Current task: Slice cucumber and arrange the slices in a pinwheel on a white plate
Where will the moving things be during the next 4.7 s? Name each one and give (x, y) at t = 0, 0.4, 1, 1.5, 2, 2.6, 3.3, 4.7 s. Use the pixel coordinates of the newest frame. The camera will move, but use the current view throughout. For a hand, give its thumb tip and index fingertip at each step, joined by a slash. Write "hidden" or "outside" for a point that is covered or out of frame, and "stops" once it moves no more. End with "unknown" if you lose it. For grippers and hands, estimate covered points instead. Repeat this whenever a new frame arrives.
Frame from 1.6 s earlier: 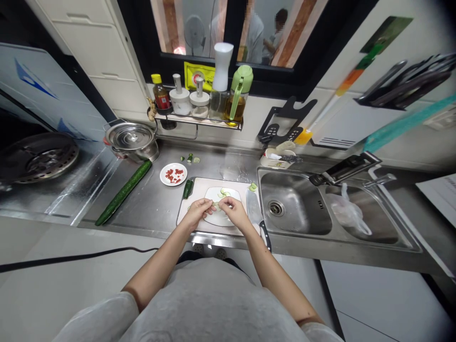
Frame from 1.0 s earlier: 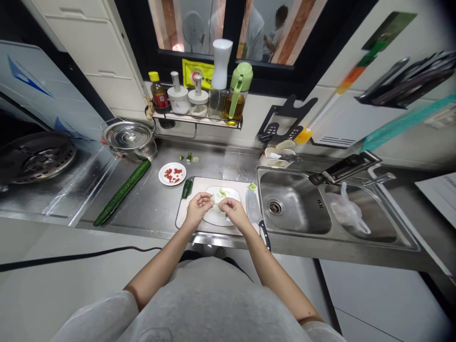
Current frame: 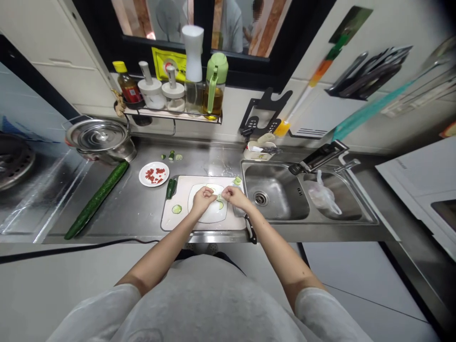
left hand: (217, 196)/(212, 193) (218, 201)/(215, 199) (217, 201)/(217, 200) (217, 200)/(216, 200) (209, 198)/(210, 197) (196, 203)/(198, 202) (219, 216)/(221, 205) (173, 208)/(175, 207)
right hand: (222, 195)/(223, 196) (223, 199)/(224, 199) (223, 198)/(223, 198) (223, 198)/(225, 197) (230, 194)/(232, 195) (227, 198)/(229, 199) (231, 202)/(230, 200) (220, 211)/(218, 209)

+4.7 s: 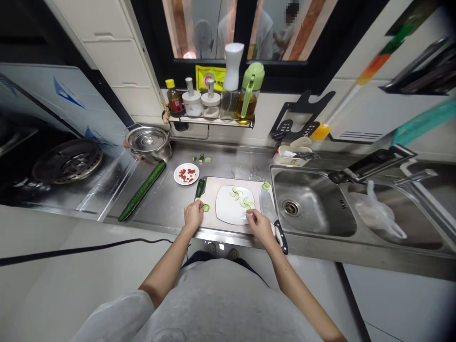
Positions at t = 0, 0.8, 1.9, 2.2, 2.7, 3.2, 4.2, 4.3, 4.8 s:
thin cucumber slice: (205, 207) (217, 209) (231, 206) (232, 205) (234, 209) (233, 212) stops
left hand: (202, 207)/(203, 206) (216, 206)/(215, 201) (231, 205)/(229, 199) (234, 205)/(230, 196) (234, 209)/(234, 200) (230, 212)/(233, 205) (230, 211)/(231, 211) stops
right hand: (248, 214)/(246, 213) (227, 209)/(224, 207) (234, 208)/(231, 208) (236, 209)/(234, 211) (237, 213)/(236, 216) (237, 215)/(236, 217) (234, 219)/(233, 216) stops

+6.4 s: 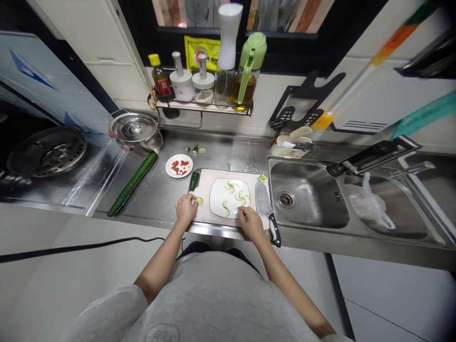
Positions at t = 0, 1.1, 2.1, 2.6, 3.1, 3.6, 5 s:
thin cucumber slice: (199, 201) (200, 204) (196, 200) (199, 201) (191, 198) (213, 207) (226, 206)
left hand: (196, 201)/(195, 199) (198, 204)/(198, 203) (193, 198)/(195, 196) (194, 199)/(197, 198) (189, 196)/(191, 194) (214, 210)/(213, 204) (223, 209)/(224, 206)
right hand: (240, 211)/(237, 209) (240, 213)/(237, 211) (241, 212)/(237, 211) (213, 220)/(211, 215) (199, 217)/(198, 209) (215, 211)/(213, 213) (232, 206)/(230, 207)

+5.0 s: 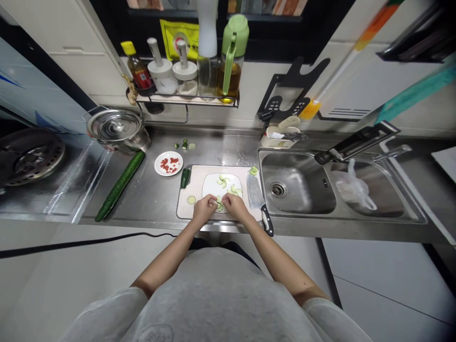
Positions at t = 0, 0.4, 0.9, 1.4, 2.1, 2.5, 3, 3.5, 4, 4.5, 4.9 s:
thin cucumber slice: (191, 199) (191, 199) (191, 199) (191, 199) (191, 199) (191, 199) (215, 209) (217, 208) (220, 204) (217, 195) (214, 188)
left hand: (216, 204)/(217, 201) (215, 203)/(216, 200) (216, 203)/(216, 200) (219, 201)/(217, 201) (191, 200)/(188, 197) (191, 198)/(190, 197) (216, 213)/(214, 206) (219, 210)/(216, 206) (216, 198)/(221, 208) (217, 196)/(213, 193) (214, 191)/(210, 185)
right hand: (224, 200)/(223, 202) (223, 199)/(222, 201) (223, 199)/(223, 200) (225, 197)/(223, 199) (241, 199)/(238, 201) (238, 201)/(235, 202) (217, 211)/(214, 209) (221, 211)/(219, 213) (224, 203)/(221, 204) (222, 198)/(219, 201) (218, 193)/(217, 196)

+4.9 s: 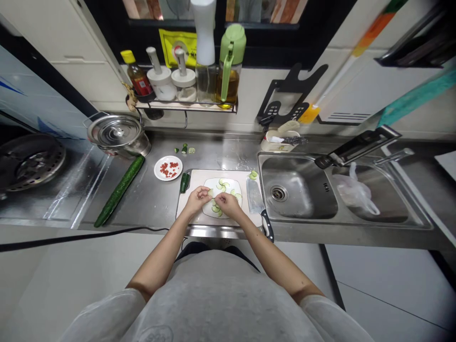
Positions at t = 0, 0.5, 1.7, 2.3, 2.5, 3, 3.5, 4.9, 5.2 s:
short dark green cucumber piece: (185, 182) (185, 182) (185, 182) (185, 182) (184, 179) (184, 181) (186, 207) stops
black-handled kitchen knife: (260, 207) (260, 207) (260, 207) (260, 207) (260, 207) (260, 206) (265, 205) (197, 213) (197, 214)
left hand: (213, 197)/(209, 191) (209, 194)/(210, 187) (208, 192)/(209, 190) (196, 185)/(194, 180) (187, 181)/(181, 173) (189, 183)/(184, 174) (190, 210)/(189, 200) (187, 208)/(190, 205) (188, 208)/(190, 206)
right hand: (217, 199)/(216, 201) (214, 195)/(214, 198) (213, 195)/(212, 195) (233, 191)/(232, 187) (260, 198)/(261, 194) (260, 209)/(264, 207) (265, 202)/(271, 204) (207, 223)/(204, 223) (206, 225)/(202, 225)

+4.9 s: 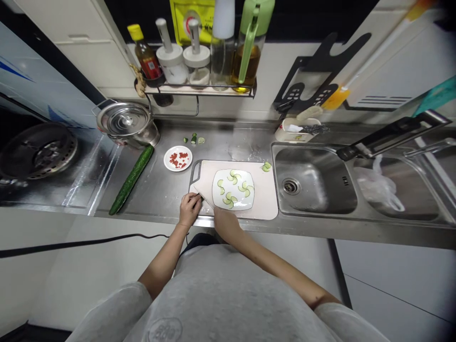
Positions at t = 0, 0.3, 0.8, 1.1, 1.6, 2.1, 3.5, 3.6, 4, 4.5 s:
short dark green cucumber piece: (195, 199) (196, 199) (196, 198) (197, 197) (198, 196) (198, 196) (196, 195) (196, 196) (192, 186) (196, 167)
black-handled kitchen knife: (209, 205) (209, 205) (209, 205) (209, 205) (211, 205) (210, 203) (208, 201) (209, 202) (215, 204) (222, 205)
left hand: (199, 199)/(202, 196) (200, 200)/(201, 198) (200, 200)/(202, 199) (200, 200)/(202, 198) (200, 199)/(202, 198) (199, 199)/(201, 198) (198, 196)/(199, 196) (198, 197)/(199, 195) (196, 187)/(192, 180) (201, 168)/(194, 163)
right hand: (219, 215)/(216, 215) (219, 217)/(214, 217) (218, 218)/(214, 217) (216, 218)/(213, 217) (219, 219)/(215, 217) (218, 218)/(214, 216) (215, 214)/(212, 212) (216, 213)/(213, 212) (223, 214)/(222, 216) (229, 216)/(228, 217)

